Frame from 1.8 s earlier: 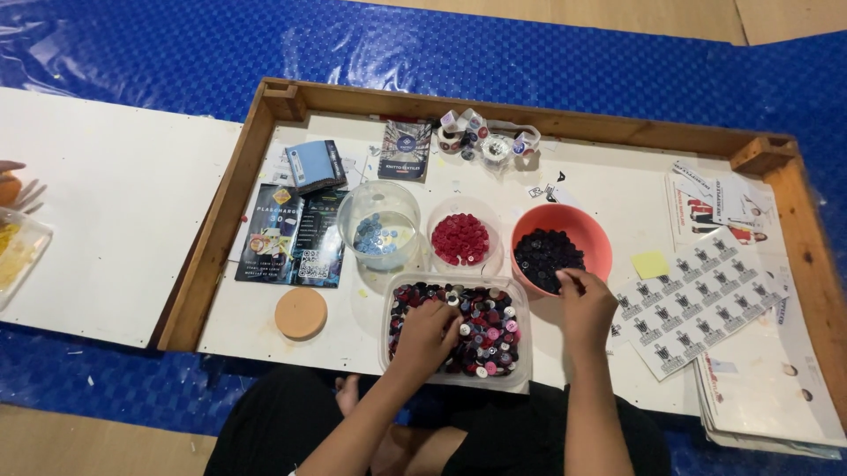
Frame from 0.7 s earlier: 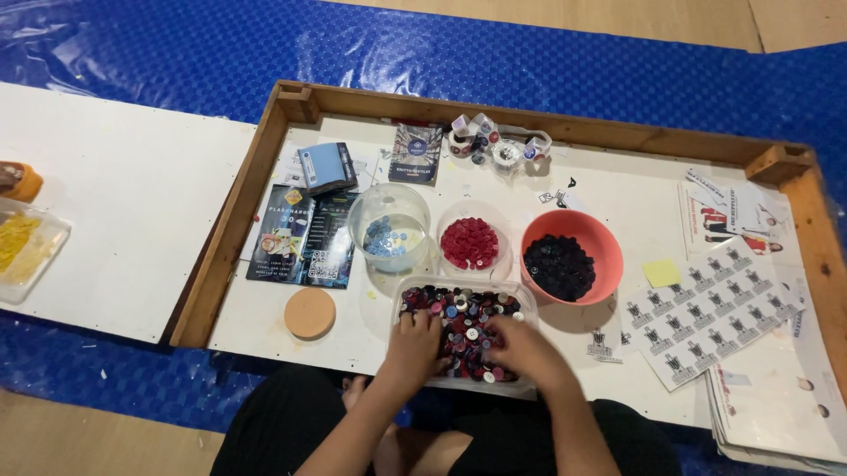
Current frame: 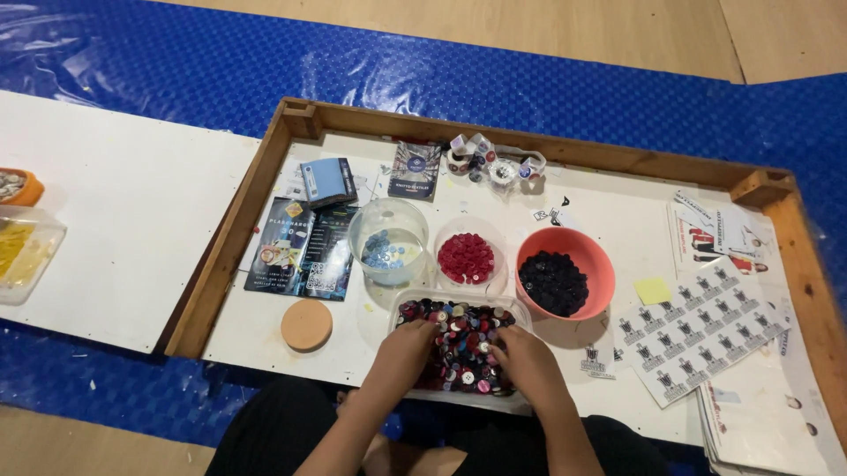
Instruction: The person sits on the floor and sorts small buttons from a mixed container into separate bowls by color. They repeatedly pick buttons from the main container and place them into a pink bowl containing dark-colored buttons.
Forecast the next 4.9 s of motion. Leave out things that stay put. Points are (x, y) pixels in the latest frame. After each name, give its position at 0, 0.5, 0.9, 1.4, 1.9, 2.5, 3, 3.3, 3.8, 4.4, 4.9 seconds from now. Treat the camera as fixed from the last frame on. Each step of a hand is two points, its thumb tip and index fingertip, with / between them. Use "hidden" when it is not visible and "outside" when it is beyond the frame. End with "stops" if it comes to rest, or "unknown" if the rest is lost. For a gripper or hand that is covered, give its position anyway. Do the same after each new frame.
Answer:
small dark button: hidden hidden (476, 349) (531, 311) hidden hidden hidden hidden hidden hidden hidden
small dark button: hidden hidden hidden hidden hidden (459, 335) (530, 292) hidden hidden hidden hidden
small dark button: hidden hidden hidden hidden hidden hidden hidden hidden hidden (491, 340) (558, 295)
left hand: (425, 343)/(435, 336) (426, 364)/(437, 345) (441, 359)/(441, 354) (442, 363)/(452, 359) (457, 359)/(461, 363) (460, 339)/(457, 334) (480, 367)/(487, 355) (457, 355)/(464, 348) (468, 370)/(476, 366) (456, 379)/(454, 367) (474, 364)/(471, 354)
right hand: (493, 349)/(498, 348) (466, 361)/(470, 350) (477, 356)/(485, 361) (527, 321)/(532, 308) (518, 316)/(513, 305) (464, 341)/(461, 331) (532, 308)/(529, 300) (489, 358)/(486, 351) (490, 370)/(483, 356) (498, 340)/(495, 335) (563, 304)/(558, 289)

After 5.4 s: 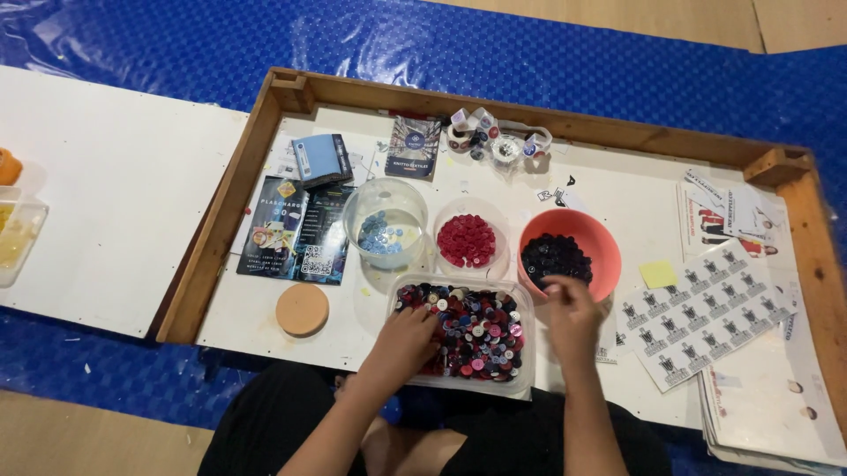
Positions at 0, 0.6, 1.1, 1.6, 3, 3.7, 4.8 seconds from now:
left hand: (432, 349)/(434, 326) (426, 329)/(431, 313) (417, 333)/(424, 325) (421, 331)/(426, 324) (439, 341)/(449, 335) (445, 354)/(449, 339) (421, 334)/(425, 316)
right hand: (551, 291)/(542, 285) (475, 337)/(483, 330) (473, 341)/(474, 336) (457, 346)/(463, 336) (456, 353)/(462, 344) (566, 290)/(562, 271) (461, 352)/(471, 347)

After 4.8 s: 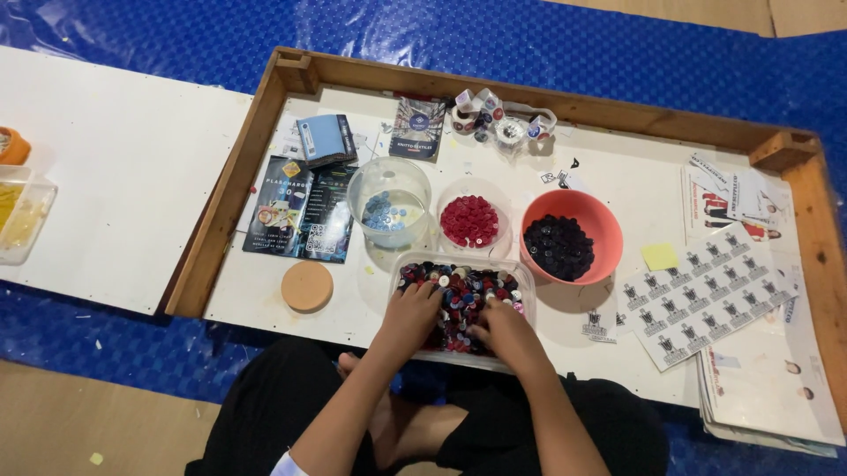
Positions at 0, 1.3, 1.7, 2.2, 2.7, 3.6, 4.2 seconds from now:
small dark button: hidden hidden hidden hidden (475, 301) (523, 263) hidden
left hand: (432, 317)/(436, 300) (456, 312)/(457, 298) (465, 298)/(465, 299) (453, 296)/(449, 299) (461, 300)/(459, 302) (455, 300)/(448, 296) (438, 318)/(443, 301)
right hand: (472, 334)/(482, 330) (488, 316)/(483, 307) (485, 308)/(485, 301) (473, 298)/(470, 290) (477, 306)/(475, 301) (526, 273)/(526, 262) (459, 321)/(461, 305)

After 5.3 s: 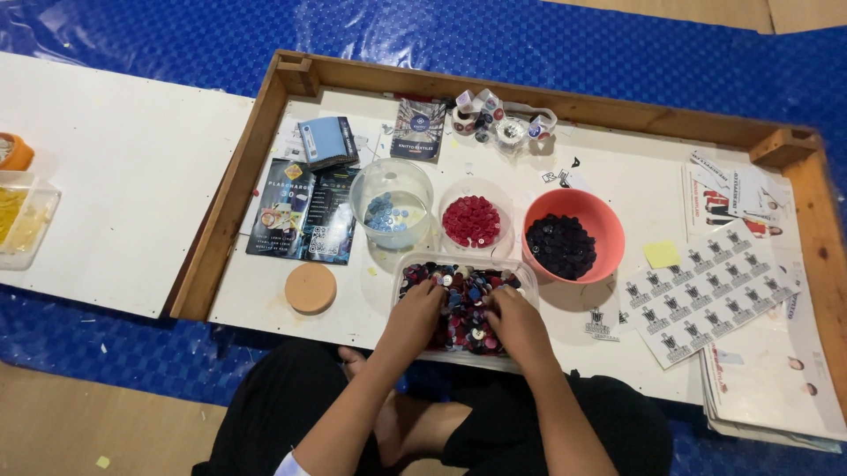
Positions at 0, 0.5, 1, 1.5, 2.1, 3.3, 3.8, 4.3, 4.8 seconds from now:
left hand: (435, 308)/(440, 303) (469, 325)/(474, 327) (456, 320)/(464, 322) (451, 309)/(452, 300) (459, 310)/(459, 305) (464, 329)/(465, 327) (461, 326)/(467, 321) (462, 320)/(459, 313) (462, 309)/(460, 302)
right hand: (488, 318)/(490, 301) (491, 337)/(492, 331) (489, 326)/(487, 315) (470, 334)/(469, 321) (476, 314)/(469, 306) (517, 283)/(518, 280) (481, 329)/(483, 322) (483, 335)/(481, 325) (479, 309)/(475, 303)

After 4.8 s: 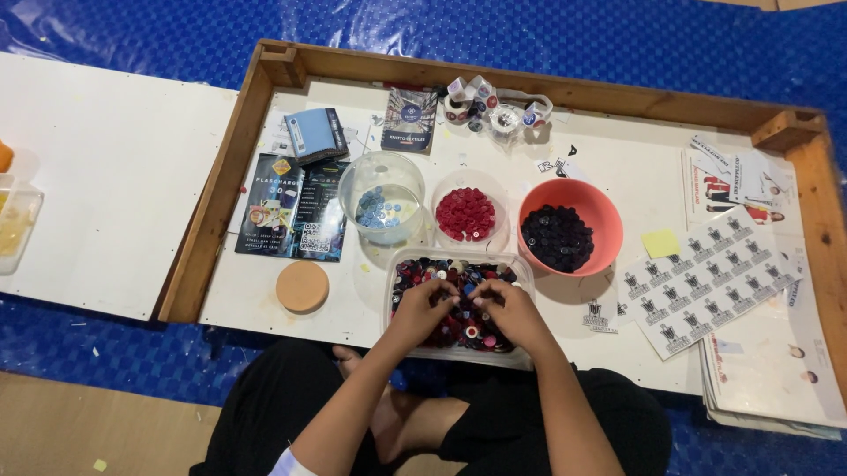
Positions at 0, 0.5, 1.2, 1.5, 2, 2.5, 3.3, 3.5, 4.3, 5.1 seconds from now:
small dark button: (472, 297) (519, 262) hidden hidden hidden hidden hidden hidden hidden hidden
small dark button: hidden hidden hidden hidden hidden (480, 308) (569, 252) hidden hidden hidden
left hand: (457, 303)/(456, 295) (470, 318)/(472, 308) (438, 328)/(442, 319) (439, 323)/(445, 315) (440, 326)/(447, 314) (457, 325)/(463, 317) (458, 325)/(466, 317) (447, 317)/(455, 312) (464, 338)/(470, 322) (451, 311)/(458, 304)
right hand: (475, 303)/(471, 297) (520, 275)/(521, 265) (466, 333)/(467, 327) (472, 333)/(471, 330) (473, 334)/(468, 325) (485, 317)/(479, 308) (571, 262)/(573, 255) (531, 268)/(536, 262) (556, 263)/(554, 256) (473, 314)/(467, 306)

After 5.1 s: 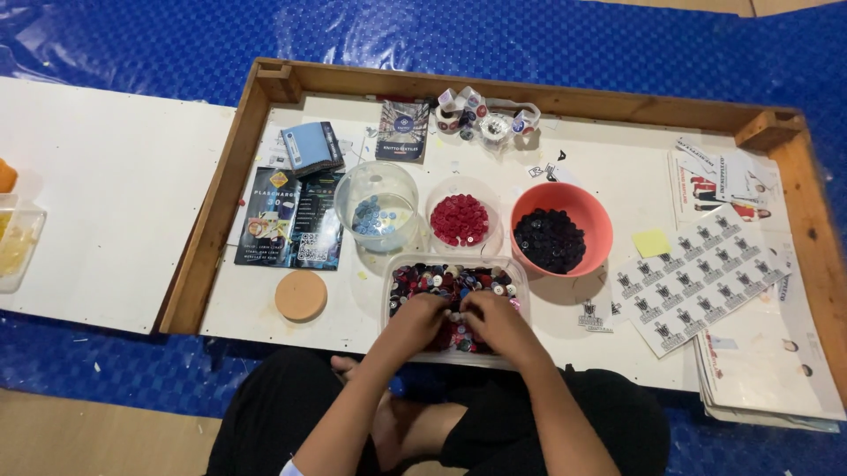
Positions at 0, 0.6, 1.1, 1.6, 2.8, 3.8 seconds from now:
left hand: (444, 316)/(451, 308) (421, 309)/(422, 306) (425, 311)/(436, 294) (443, 323)/(449, 319) (451, 306)/(455, 292) (454, 352)/(460, 337)
right hand: (465, 317)/(459, 310) (468, 342)/(469, 337) (473, 341)/(469, 333) (475, 334)/(474, 329) (468, 305)/(465, 304) (508, 279)/(508, 277)

